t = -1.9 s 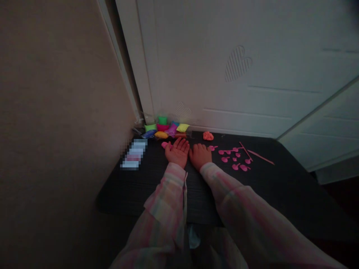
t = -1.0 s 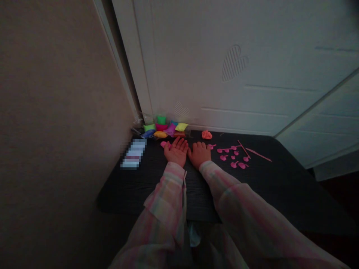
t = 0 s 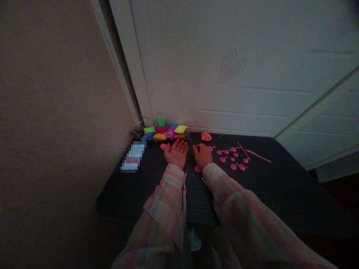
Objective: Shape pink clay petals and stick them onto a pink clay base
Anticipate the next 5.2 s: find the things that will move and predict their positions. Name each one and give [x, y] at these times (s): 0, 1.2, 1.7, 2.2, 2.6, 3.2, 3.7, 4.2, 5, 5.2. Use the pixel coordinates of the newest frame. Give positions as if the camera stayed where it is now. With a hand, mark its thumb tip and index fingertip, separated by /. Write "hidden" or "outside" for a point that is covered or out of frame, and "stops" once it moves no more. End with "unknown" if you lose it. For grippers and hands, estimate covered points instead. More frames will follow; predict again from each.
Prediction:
pink clay petal: [198, 169] [198, 169] [198, 169] [198, 169] [197, 167] [201, 151] stops
left hand: [169, 144]/[179, 140] [170, 144]/[179, 140] [177, 143]/[183, 142] [181, 143]/[186, 144] [187, 141]/[192, 141] [203, 154]/[203, 155] [202, 153]/[202, 153] [203, 154]/[203, 152] [205, 156]/[204, 155] [203, 154]/[203, 152]
right hand: [194, 146]/[195, 150] [190, 150]/[193, 151] [197, 152]/[195, 155] [198, 165]/[195, 167] [198, 165]/[197, 165] [204, 153]/[202, 152] [203, 152]/[202, 154] [205, 151]/[203, 153] [205, 152]/[202, 153] [205, 150]/[201, 151]

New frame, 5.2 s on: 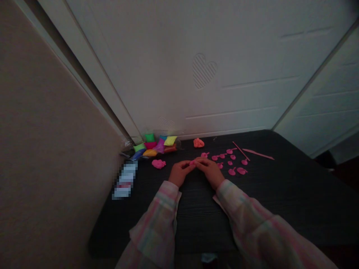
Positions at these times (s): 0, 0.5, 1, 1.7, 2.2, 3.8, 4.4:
pink clay petal: [193, 163] [190, 163] [189, 157] [182, 166] [184, 163] stops
left hand: [195, 166]/[196, 164] [192, 164]/[194, 165] [189, 160]/[191, 158] [167, 154]/[181, 148] [169, 152]/[183, 141] stops
right hand: [196, 163]/[193, 163] [196, 161]/[192, 160] [192, 157]/[189, 157] [184, 165]/[183, 165] [188, 159]/[184, 154] [186, 162]/[184, 155] unknown

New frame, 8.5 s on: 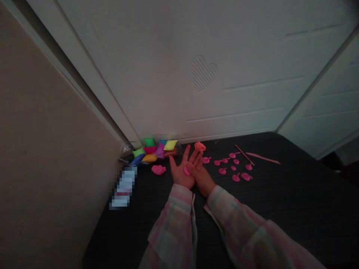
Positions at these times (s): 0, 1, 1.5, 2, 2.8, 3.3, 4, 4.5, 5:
left hand: [172, 156]/[189, 146] [172, 155]/[190, 146] [172, 155]/[190, 146] [170, 155]/[186, 145] [187, 160]/[190, 155] [194, 170]/[194, 168] [193, 168]/[194, 166] [191, 168]/[192, 167] [191, 168]/[191, 171]
right hand: [188, 165]/[187, 157] [187, 168]/[187, 157] [186, 170]/[187, 156] [185, 170]/[195, 153] [191, 165]/[192, 165] [194, 168]/[195, 168] [195, 168]/[194, 170] [194, 169]/[193, 170] [193, 170]/[193, 176]

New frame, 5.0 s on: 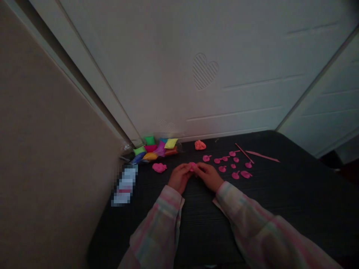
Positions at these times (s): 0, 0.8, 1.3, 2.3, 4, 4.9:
pink clay petal: [192, 167] [195, 167] [198, 173] [195, 170] stops
left hand: [191, 166]/[192, 169] [198, 170]/[198, 175] [198, 171]/[199, 178] [198, 171]/[198, 174] unknown

